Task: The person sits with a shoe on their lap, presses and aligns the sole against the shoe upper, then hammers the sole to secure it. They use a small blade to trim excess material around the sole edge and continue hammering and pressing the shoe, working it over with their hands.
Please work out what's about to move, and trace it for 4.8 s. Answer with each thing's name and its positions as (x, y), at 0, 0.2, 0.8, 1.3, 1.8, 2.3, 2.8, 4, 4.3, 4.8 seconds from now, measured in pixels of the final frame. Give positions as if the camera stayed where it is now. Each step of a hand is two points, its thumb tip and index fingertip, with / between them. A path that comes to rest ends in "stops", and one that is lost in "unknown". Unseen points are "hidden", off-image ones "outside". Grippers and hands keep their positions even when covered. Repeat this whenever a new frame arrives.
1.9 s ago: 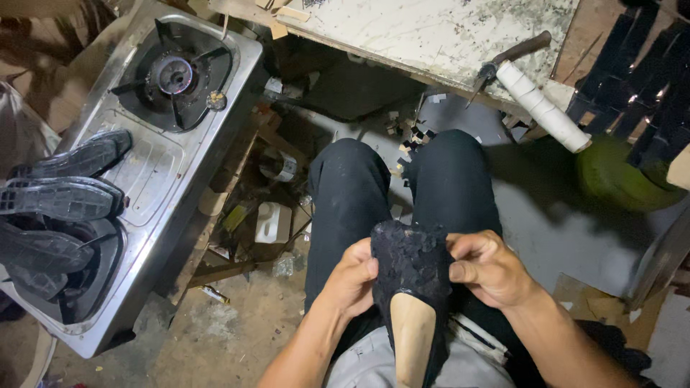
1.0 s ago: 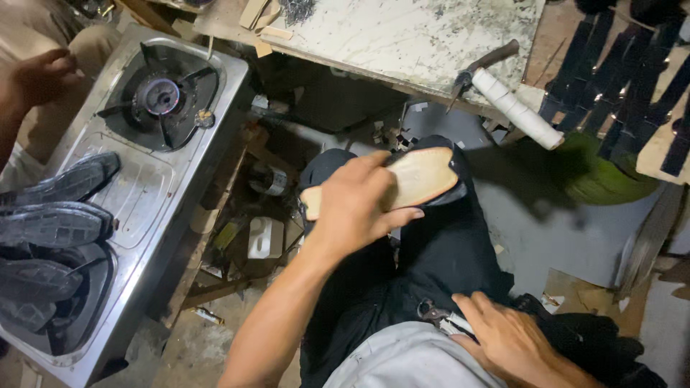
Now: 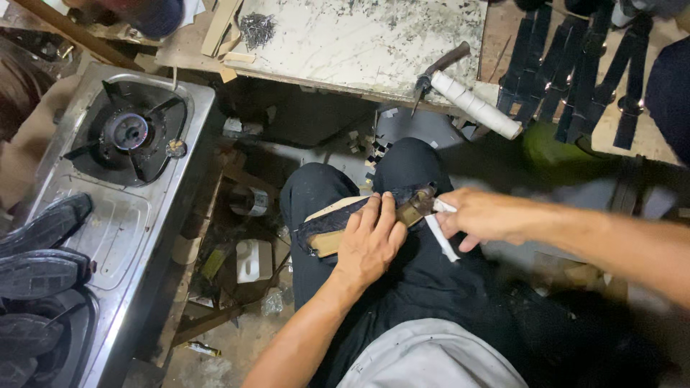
black shoe on wooden last: (350, 221) (349, 223) (355, 207) (358, 214) (361, 212) (362, 206) (363, 127) (371, 208) (367, 202) (364, 195)
pincers with white-wrapped handles: (434, 213) (436, 207) (431, 210) (446, 206) (431, 215) (455, 212) (466, 201) (380, 275) (370, 267) (364, 257)
left hand: (399, 230)/(394, 220) (398, 232)/(395, 222) (400, 220)/(394, 210) (395, 234)/(403, 221) (397, 232)/(405, 216) (412, 230)/(413, 208) (372, 158)/(345, 129) (338, 273)/(334, 252) (331, 264)/(327, 244) (334, 253)/(333, 224)
right hand: (439, 228)/(432, 225) (440, 222)/(436, 227) (431, 222)/(434, 219) (446, 221)/(447, 210) (441, 223)/(443, 228) (444, 223)/(440, 229) (452, 206)/(447, 208) (384, 289)/(371, 262) (375, 282)/(365, 248) (374, 275)/(367, 243)

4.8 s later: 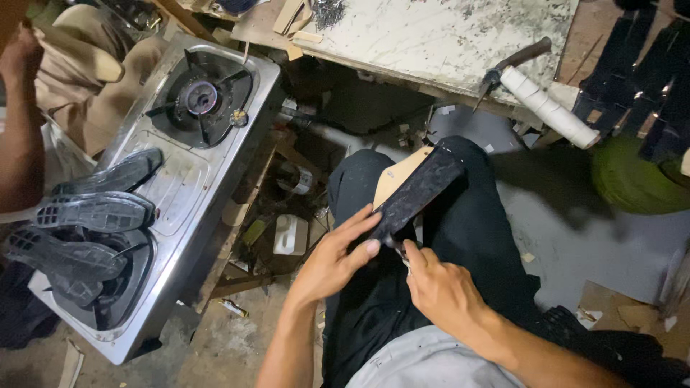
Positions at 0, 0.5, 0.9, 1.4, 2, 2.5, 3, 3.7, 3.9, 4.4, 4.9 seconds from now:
black shoe on wooden last: (415, 192) (420, 190) (411, 186) (415, 181) (418, 181) (414, 183) (456, 265) (385, 194) (327, 145) (159, 55) (324, 164)
pincers with white-wrapped handles: (403, 255) (421, 251) (416, 234) (423, 236) (466, 258) (422, 227) (510, 217) (456, 227) (390, 154) (185, 40) (394, 109)
left hand: (375, 245)/(378, 217) (385, 238)/(383, 208) (377, 227)/(378, 199) (393, 219)/(385, 204) (382, 212)/(378, 191) (377, 222)/(375, 187) (376, 263)/(387, 227) (330, 199)/(341, 186) (322, 200)/(335, 179) (345, 200)/(353, 182) (252, 193)/(258, 154)
right hand: (411, 275)/(409, 242) (429, 266)/(418, 244) (417, 246)/(412, 219) (433, 251)/(427, 228) (426, 241)/(426, 236) (425, 231)/(432, 229) (502, 233)/(491, 225) (427, 213)/(435, 193) (373, 149)/(371, 125) (197, 43)/(177, 27) (373, 136)/(375, 124)

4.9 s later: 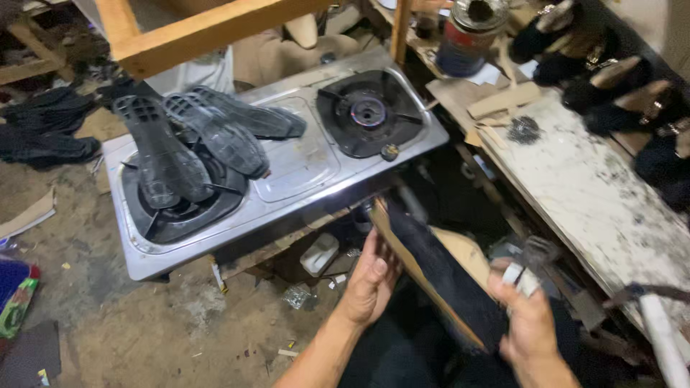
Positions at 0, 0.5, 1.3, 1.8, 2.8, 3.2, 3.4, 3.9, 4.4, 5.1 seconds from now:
black shoe on wooden last: (442, 275) outside outside outside outside outside outside outside outside outside
pincers with white-wrapped handles: (526, 273) outside outside outside outside outside outside outside outside outside
left hand: (387, 269)/(395, 225) outside/(521, 345) outside/(543, 376) outside outside outside outside outside outside outside
right hand: (491, 279)/(494, 266) outside outside outside outside outside outside outside outside outside

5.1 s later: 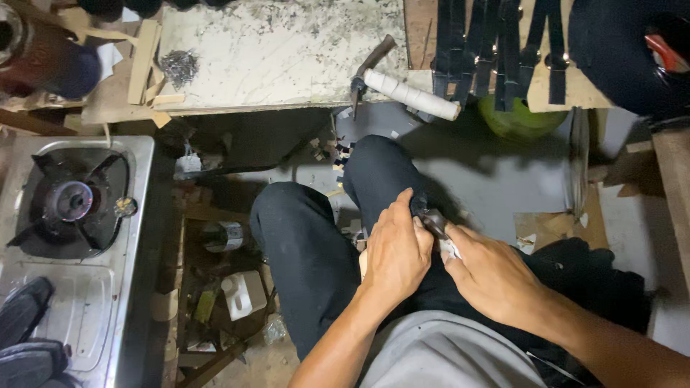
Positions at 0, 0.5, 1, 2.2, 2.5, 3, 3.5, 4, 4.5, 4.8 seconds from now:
black shoe on wooden last: (415, 253) (393, 268) (389, 269) (345, 232) (347, 233) (364, 244) stops
pincers with white-wrapped handles: (444, 239) (419, 244) (424, 260) (219, 53) (248, 44) (263, 48) stops
hammer with white-wrapped handle: (399, 92) (399, 92) (399, 92) (399, 92) (399, 92) (380, 77) (404, 190) (373, 189) (361, 189) (375, 202)
left hand: (420, 224)/(407, 190) (394, 210)/(397, 194) (380, 230)/(384, 206) (316, 193)/(313, 176) (320, 194)/(315, 174) (342, 196)/(337, 174) (349, 202)/(341, 179) (314, 186)/(342, 172) (300, 186)/(341, 173) (299, 186)/(341, 170)
right hand: (448, 256)/(443, 233) (428, 262)/(424, 224) (423, 272)/(421, 270) (241, 61)/(244, 57) (245, 58)/(250, 28) (388, 96)/(374, 66) (403, 210)/(401, 205) (379, 208)/(373, 182) (373, 209)/(365, 187) (389, 225)/(380, 195)

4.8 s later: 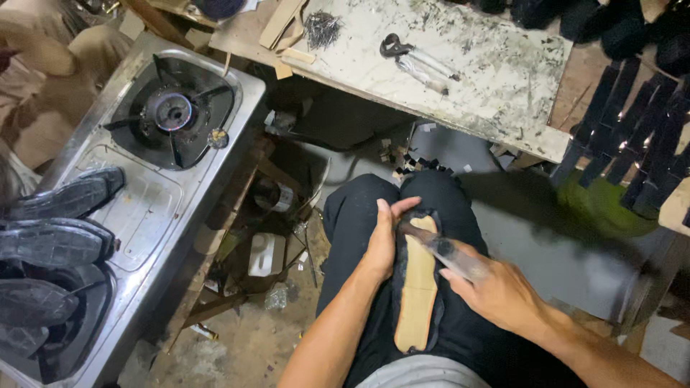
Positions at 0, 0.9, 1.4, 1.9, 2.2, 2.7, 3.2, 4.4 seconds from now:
black shoe on wooden last: (417, 283) (410, 294) (397, 286) (429, 306) (481, 326) (464, 311) (436, 296) (395, 234)
pincers with white-wrapped handles: (416, 61) (416, 61) (426, 50) (496, 299) (537, 336) (507, 318) (489, 277) (417, 249)
hammer with white-wrapped handle: (453, 255) (556, 129) stops
left hand: (380, 202)/(423, 203) (400, 233)/(398, 224) (382, 231)/(383, 224) (437, 284)/(430, 243) (492, 330)/(489, 285) (477, 312)/(472, 270) (443, 277)/(421, 223) (385, 221)/(396, 194)
right hand: (456, 283)/(457, 249) (465, 106)/(469, 77) (438, 48)/(433, 19) (507, 311)/(492, 299) (549, 362)/(531, 349) (505, 331)/(498, 297) (493, 295)/(476, 248) (437, 255)/(421, 214)

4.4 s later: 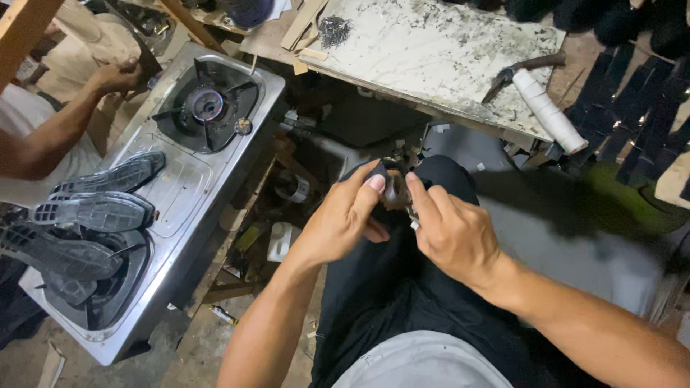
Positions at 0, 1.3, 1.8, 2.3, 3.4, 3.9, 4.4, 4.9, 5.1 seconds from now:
black shoe on wooden last: (388, 194) (410, 227) (400, 217) (412, 232) (403, 231) (405, 241) (400, 233) stops
pincers with white-wrapped handles: (409, 209) (451, 244) (413, 235) (453, 258) (419, 272) (429, 288) (430, 276) (415, 278) (418, 282)
left hand: (377, 177)/(391, 161) (416, 237)/(410, 198) (387, 213)/(394, 185) (419, 254)/(413, 210) (391, 256)/(391, 217) (393, 274)/(391, 236) (388, 264)/(389, 227) (389, 263)/(392, 231) (387, 270)/(393, 239)
right hand: (429, 219)/(412, 178) (470, 269)/(439, 224) (429, 241)/(414, 199) (475, 283)/(449, 238) (426, 280)/(418, 243) (436, 303)/(421, 302) (433, 293)/(417, 266) (425, 298)/(419, 262) (423, 302)/(415, 271)

